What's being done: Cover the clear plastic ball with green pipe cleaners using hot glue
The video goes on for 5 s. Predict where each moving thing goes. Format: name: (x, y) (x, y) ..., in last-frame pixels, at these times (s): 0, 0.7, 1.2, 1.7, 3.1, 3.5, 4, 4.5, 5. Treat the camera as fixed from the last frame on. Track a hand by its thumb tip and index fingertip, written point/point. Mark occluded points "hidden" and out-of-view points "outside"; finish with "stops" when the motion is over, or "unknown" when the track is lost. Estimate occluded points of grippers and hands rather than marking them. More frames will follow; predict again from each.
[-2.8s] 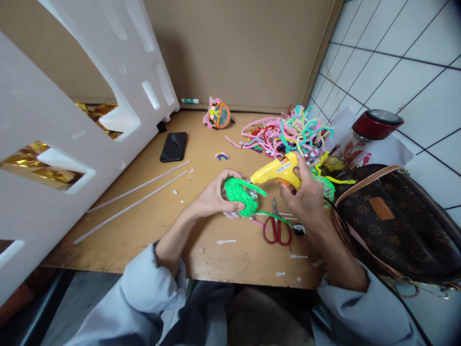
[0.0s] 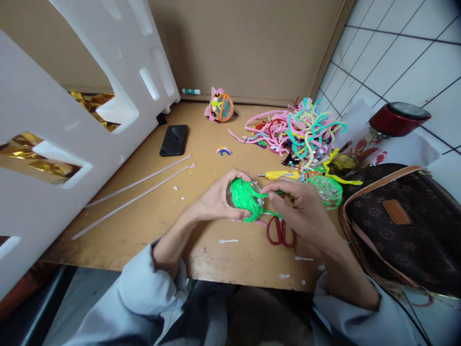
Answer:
left hand: (252, 217)/(249, 184) (251, 218)/(248, 185) (250, 220)/(249, 186) (250, 219)/(250, 185) (250, 216)/(249, 184) (250, 216)/(248, 175) (250, 216)/(251, 187) (249, 214)/(250, 182) (251, 213)/(254, 191)
right hand: (271, 193)/(259, 197) (269, 195)/(255, 200) (264, 195)/(253, 203) (261, 200)/(248, 201) (262, 201)/(246, 199) (261, 201)/(246, 199) (262, 200)/(249, 203) (261, 200)/(247, 197) (262, 199)/(248, 196)

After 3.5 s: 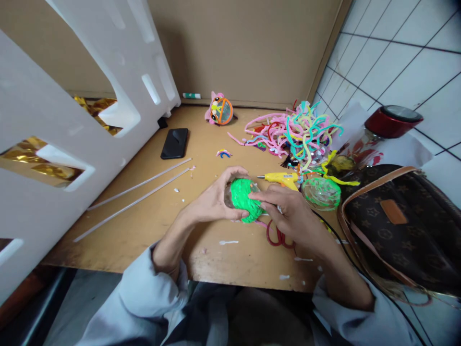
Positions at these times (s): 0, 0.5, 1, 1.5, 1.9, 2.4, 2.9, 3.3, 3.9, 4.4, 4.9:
short green pipe cleaner piece: (269, 215) (269, 215) (269, 215) (269, 215) (269, 215) (269, 215) (269, 215) (269, 215) (269, 215) (269, 215) (261, 221)
left hand: (250, 217)/(247, 177) (250, 217)/(251, 188) (248, 214)/(250, 184) (251, 214)/(254, 192) (252, 215)/(255, 193) (252, 213)/(256, 190) (257, 219)/(254, 191) (252, 215)/(251, 189) (244, 203)/(240, 179) stops
right hand: (260, 202)/(246, 200) (262, 201)/(249, 204) (261, 201)/(247, 198) (261, 200)/(248, 197) (261, 200)/(248, 196) (261, 199)/(248, 198) (263, 199)/(251, 197) (260, 200)/(254, 201) (268, 187)/(257, 183) (261, 210)/(265, 210) (261, 216)/(261, 222)

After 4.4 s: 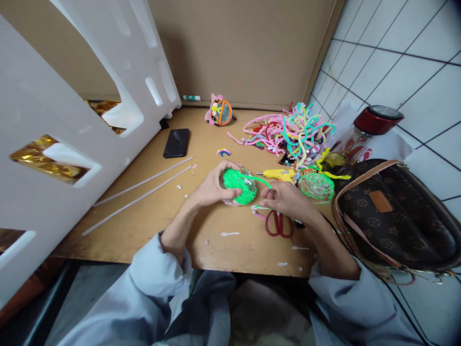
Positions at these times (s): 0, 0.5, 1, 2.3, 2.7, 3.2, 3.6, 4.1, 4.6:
left hand: (241, 194)/(237, 172) (241, 194)/(238, 172) (246, 198)/(242, 176) (247, 201)/(246, 176) (248, 202)/(248, 180) stops
right hand: (260, 202)/(264, 202) (260, 208)/(260, 214) (261, 191)/(264, 199) (255, 185)/(251, 185) (254, 186)/(249, 187) (254, 187)/(248, 184) (253, 183)/(247, 187) (248, 199)/(243, 193) (248, 194)/(243, 197)

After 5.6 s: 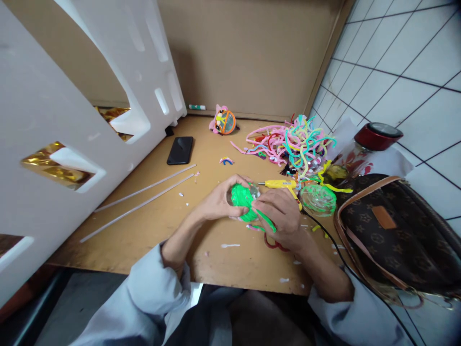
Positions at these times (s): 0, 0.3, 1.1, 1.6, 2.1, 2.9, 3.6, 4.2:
left hand: (248, 212)/(248, 190) (247, 211)/(247, 188) (247, 212)/(247, 188) (250, 219)/(251, 195) stops
right hand: (255, 213)/(252, 209) (257, 213)/(254, 217) (284, 223)/(264, 213) (262, 196)/(252, 184) (258, 198)/(249, 188) (259, 186)/(257, 184) (279, 179)/(277, 193) (271, 190)/(260, 182)

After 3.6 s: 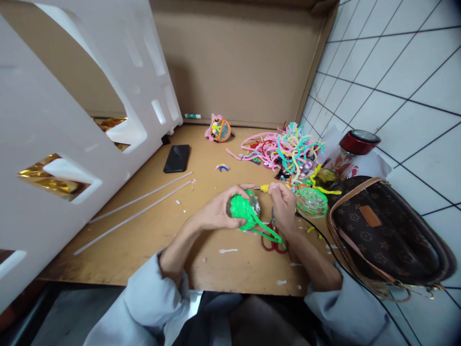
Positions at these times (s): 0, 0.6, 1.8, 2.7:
left hand: (244, 224)/(248, 201) (245, 224)/(247, 200) (247, 221)/(252, 200) (247, 212)/(251, 194)
right hand: (272, 183)/(271, 197) (265, 194)/(255, 186) (257, 199)/(253, 184) (256, 200)/(256, 178)

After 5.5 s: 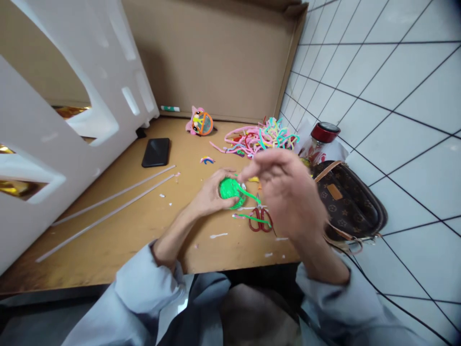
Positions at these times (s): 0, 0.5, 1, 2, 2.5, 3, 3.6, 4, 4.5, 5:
clear plastic ball wrapped in green pipe cleaners: (232, 192) (232, 191) (232, 188) (227, 188) (228, 179) (231, 180) (228, 181) stops
left hand: (238, 200)/(236, 180) (238, 199)/(236, 180) (238, 199)/(236, 180) (229, 196)/(225, 177) (214, 172)/(218, 166) (218, 172)/(221, 166) (228, 173)/(222, 167) (236, 185)/(224, 166) (232, 189)/(226, 170) (233, 191)/(226, 170)
right hand: (301, 170)/(249, 165) (251, 168)/(243, 166) (248, 173)/(240, 167) (256, 167)/(246, 165) (241, 194)/(254, 158) (229, 196)/(242, 165) (230, 196)/(228, 175) (229, 195)/(232, 175) (230, 196)/(230, 181) (236, 194)/(232, 186)

